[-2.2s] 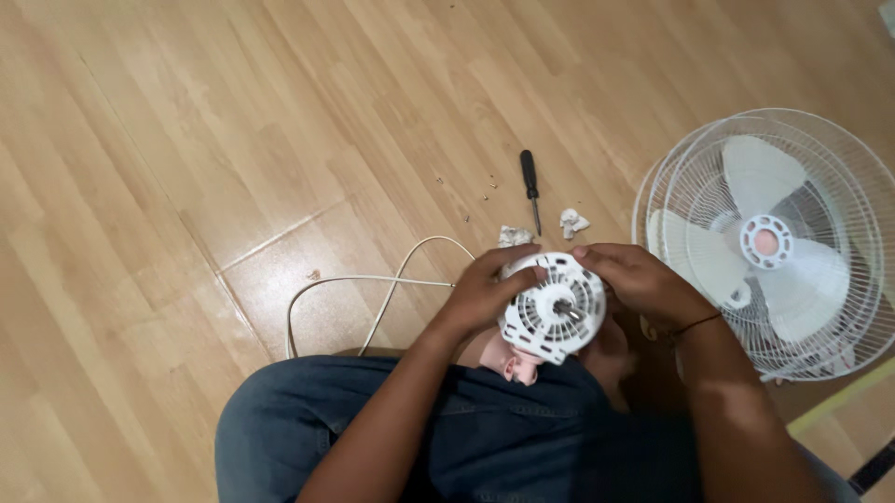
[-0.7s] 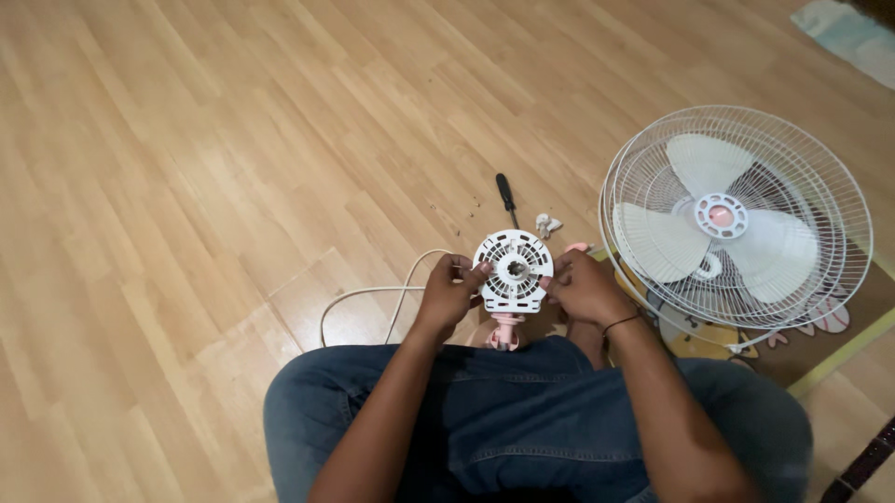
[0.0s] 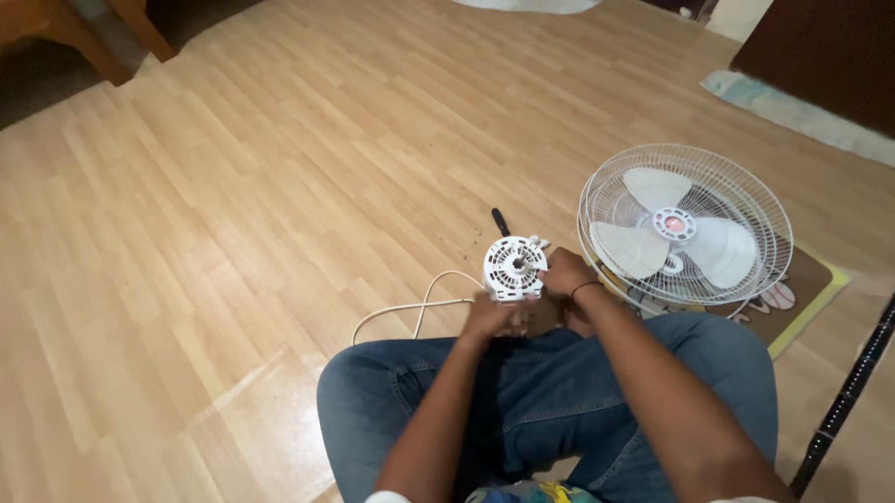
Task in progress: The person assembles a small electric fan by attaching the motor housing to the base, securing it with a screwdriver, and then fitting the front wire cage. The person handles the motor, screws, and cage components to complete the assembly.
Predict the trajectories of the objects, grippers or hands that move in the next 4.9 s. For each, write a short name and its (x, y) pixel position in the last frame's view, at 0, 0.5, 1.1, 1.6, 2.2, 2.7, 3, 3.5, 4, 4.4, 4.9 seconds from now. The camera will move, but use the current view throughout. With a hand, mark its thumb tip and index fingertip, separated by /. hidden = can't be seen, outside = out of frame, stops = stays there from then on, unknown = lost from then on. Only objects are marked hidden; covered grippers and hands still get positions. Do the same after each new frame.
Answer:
white fan motor housing with pink neck: (515, 268) (511, 271) (508, 267) (506, 271) (497, 261) (485, 242) (481, 228) (481, 228) (492, 242) stops
small metal screw: hidden hidden hidden hidden hidden hidden hidden (486, 219) (510, 228) (528, 233) (535, 229)
left hand: (525, 295)/(515, 293) (535, 314)/(531, 301) (527, 313)/(524, 306) (532, 326)/(526, 318) (438, 276)/(435, 279) (453, 256)/(453, 255) (451, 226)/(449, 222) (500, 235)/(488, 219) (491, 293)/(492, 219) stops
right hand: (536, 274)/(545, 270) (532, 273)/(535, 263) (527, 277)/(535, 272) (528, 281)/(534, 271) (518, 280)/(530, 265) (522, 270)/(527, 260) (535, 231)/(538, 224) (507, 239)/(493, 222) (529, 259)/(529, 254) (533, 248)/(534, 243) (535, 243)/(540, 238)

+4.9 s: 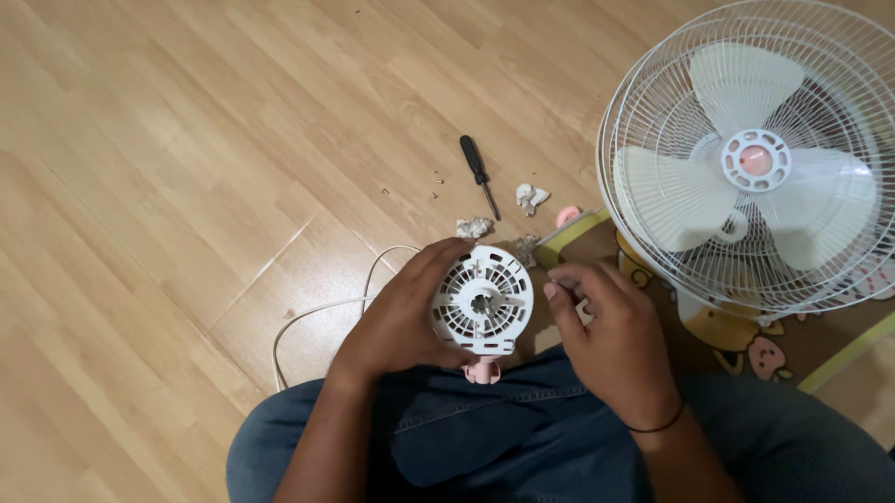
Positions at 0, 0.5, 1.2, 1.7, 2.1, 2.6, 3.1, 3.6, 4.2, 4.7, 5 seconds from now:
white fan motor housing with pink neck: (481, 300) (489, 299) (484, 299) (476, 298) (476, 302) (479, 301) (463, 291) (454, 279) (467, 294) stops
small metal screw: (550, 284) (547, 291) (517, 296) (505, 289) (507, 296) hidden hidden hidden hidden hidden hidden
small metal screw: (442, 180) (442, 180) (442, 180) (442, 180) (442, 180) (442, 180) (442, 180) (427, 179) (488, 262) (471, 265) (480, 260)
left hand: (472, 363)/(471, 244) (485, 363)/(474, 245) (483, 359)/(472, 245) (481, 363)/(465, 244) (477, 364)/(465, 246) (483, 362)/(467, 243) (473, 349)/(455, 236) (469, 341)/(456, 230) (474, 345)/(462, 235) stops
right hand: (548, 289)/(557, 275) (542, 299)/(553, 288) (525, 305)/(522, 293) (517, 311)/(507, 292) (518, 313)/(511, 297) (517, 304)/(516, 296) (477, 169)/(474, 162) (428, 183)/(431, 180) (498, 267)/(492, 258) (479, 270)/(484, 262) (498, 269)/(487, 259)

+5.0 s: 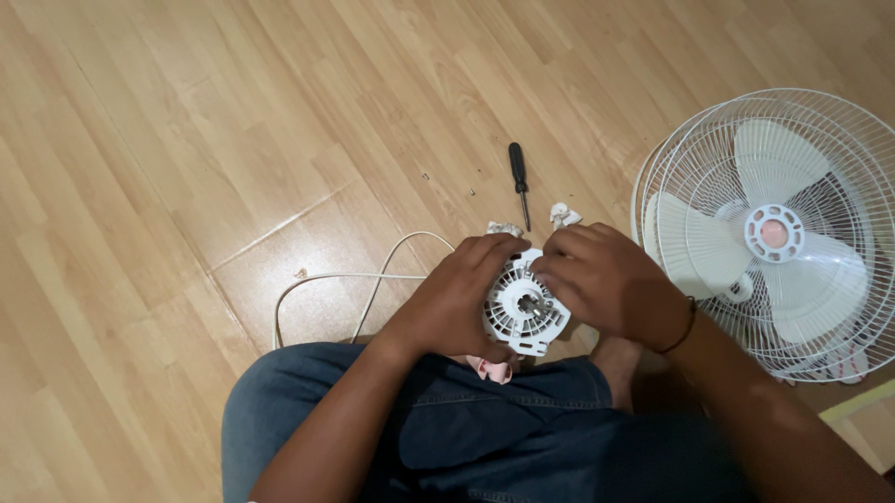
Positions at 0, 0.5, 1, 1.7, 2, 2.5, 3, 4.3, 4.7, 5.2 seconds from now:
white fan motor housing with pink neck: (524, 302) (528, 300) (520, 292) (525, 297) (529, 304) (532, 304) (533, 303) (527, 286) (522, 278) (538, 287)
small metal screw: (473, 191) hidden hidden hidden (534, 320) (530, 327) (530, 324) hidden hidden hidden
small metal screw: (427, 176) (427, 176) (427, 176) (427, 176) (427, 176) (427, 176) (427, 176) hidden hidden (538, 230)
left hand: (508, 354)/(528, 245) (510, 353)/(525, 243) (505, 340)/(519, 232) (511, 348)/(528, 243) (513, 355)/(527, 248) (513, 356)/(529, 249) (513, 354)/(531, 250) (512, 333)/(525, 230) (504, 331)/(520, 222) (524, 339)/(539, 231)
right hand: (549, 284)/(540, 272) (538, 274)/(535, 257) (467, 197)/(465, 192) (581, 317)/(569, 297) (531, 330)/(526, 318) (531, 332)/(531, 326) (530, 333)/(537, 326) (473, 179)/(461, 172) (456, 175)/(445, 173) (558, 239)/(551, 227)

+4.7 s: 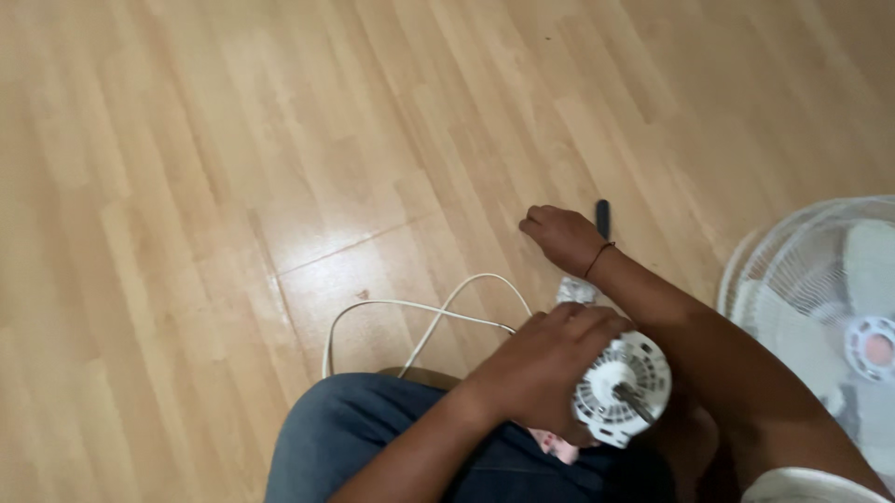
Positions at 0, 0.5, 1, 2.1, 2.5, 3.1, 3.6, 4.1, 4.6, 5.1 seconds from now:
white fan motor housing with pink neck: (621, 387) (640, 406) (634, 399) (632, 405) (635, 403) (634, 407) (638, 407) (646, 408) (650, 416) (648, 427)
black-handled screwdriver: (603, 233) (603, 233) (603, 233) (603, 233) (603, 233) (603, 233) (603, 233) (610, 248) (721, 244) (770, 450)
small metal screw: hidden (662, 353) (630, 390) hidden hidden hidden hidden hidden hidden hidden
left hand: (588, 439)/(629, 325) (609, 452)/(652, 342) (604, 442)/(651, 341) (603, 451)/(651, 351) (602, 447)/(645, 340) (602, 454)/(649, 347) (605, 453)/(650, 343) (607, 452)/(653, 343) (613, 462)/(654, 346) (606, 467)/(657, 360)
right hand: (536, 233)/(523, 228) (679, 361)/(673, 346) (617, 421)/(624, 384) (609, 395)/(626, 329) (611, 396)/(639, 326) (609, 393)/(639, 325) (651, 377)/(690, 316) (601, 255)/(626, 233) (713, 254)/(741, 239) (777, 479)/(894, 462)

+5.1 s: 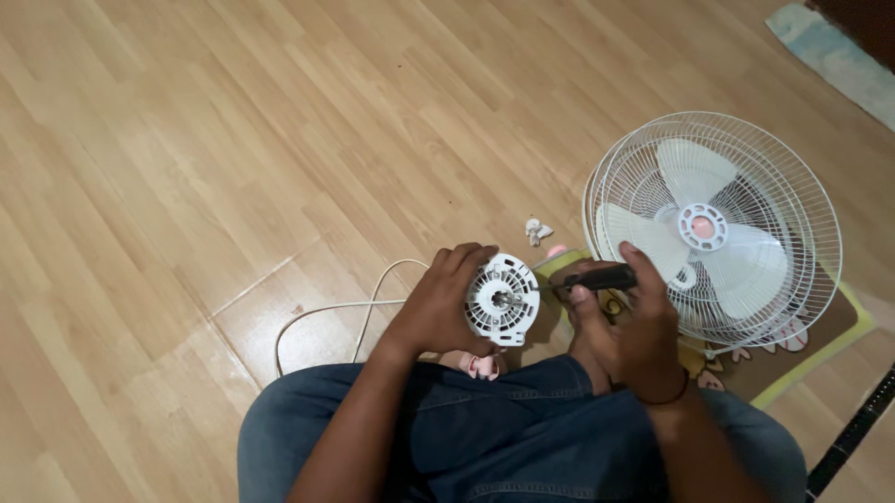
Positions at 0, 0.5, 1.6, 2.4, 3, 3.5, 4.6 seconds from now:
black-handled screwdriver: (580, 282) (553, 294) (534, 304) (551, 318) (562, 321) (549, 328) (541, 335)
left hand: (490, 346)/(494, 251) (488, 346)/(494, 249) (520, 298)/(521, 286) (476, 274)/(488, 266) (501, 318)/(510, 307) (500, 334)/(504, 326) (499, 338)/(496, 334)
right hand: (580, 294)/(625, 247) (553, 304)/(577, 261) (540, 329)/(543, 303) (553, 336)/(541, 304) (569, 336)/(554, 307) (551, 344)/(537, 309) (539, 350)/(534, 316)

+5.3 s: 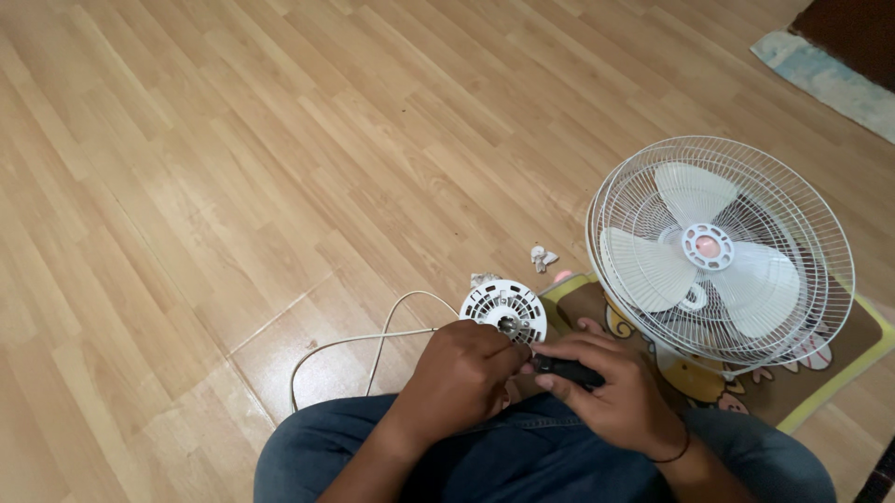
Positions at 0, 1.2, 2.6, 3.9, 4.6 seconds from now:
black-handled screwdriver: (548, 365) (556, 321) (538, 331) (535, 315) (543, 322)
left hand: (518, 372)/(522, 365) (508, 374)/(509, 275) (509, 379)/(512, 278) (534, 329)/(555, 271) (538, 331)/(556, 271)
right hand: (542, 379)/(539, 346) (560, 335)/(579, 300) (538, 345)/(542, 300) (550, 333)/(552, 308) (545, 347)/(551, 296)

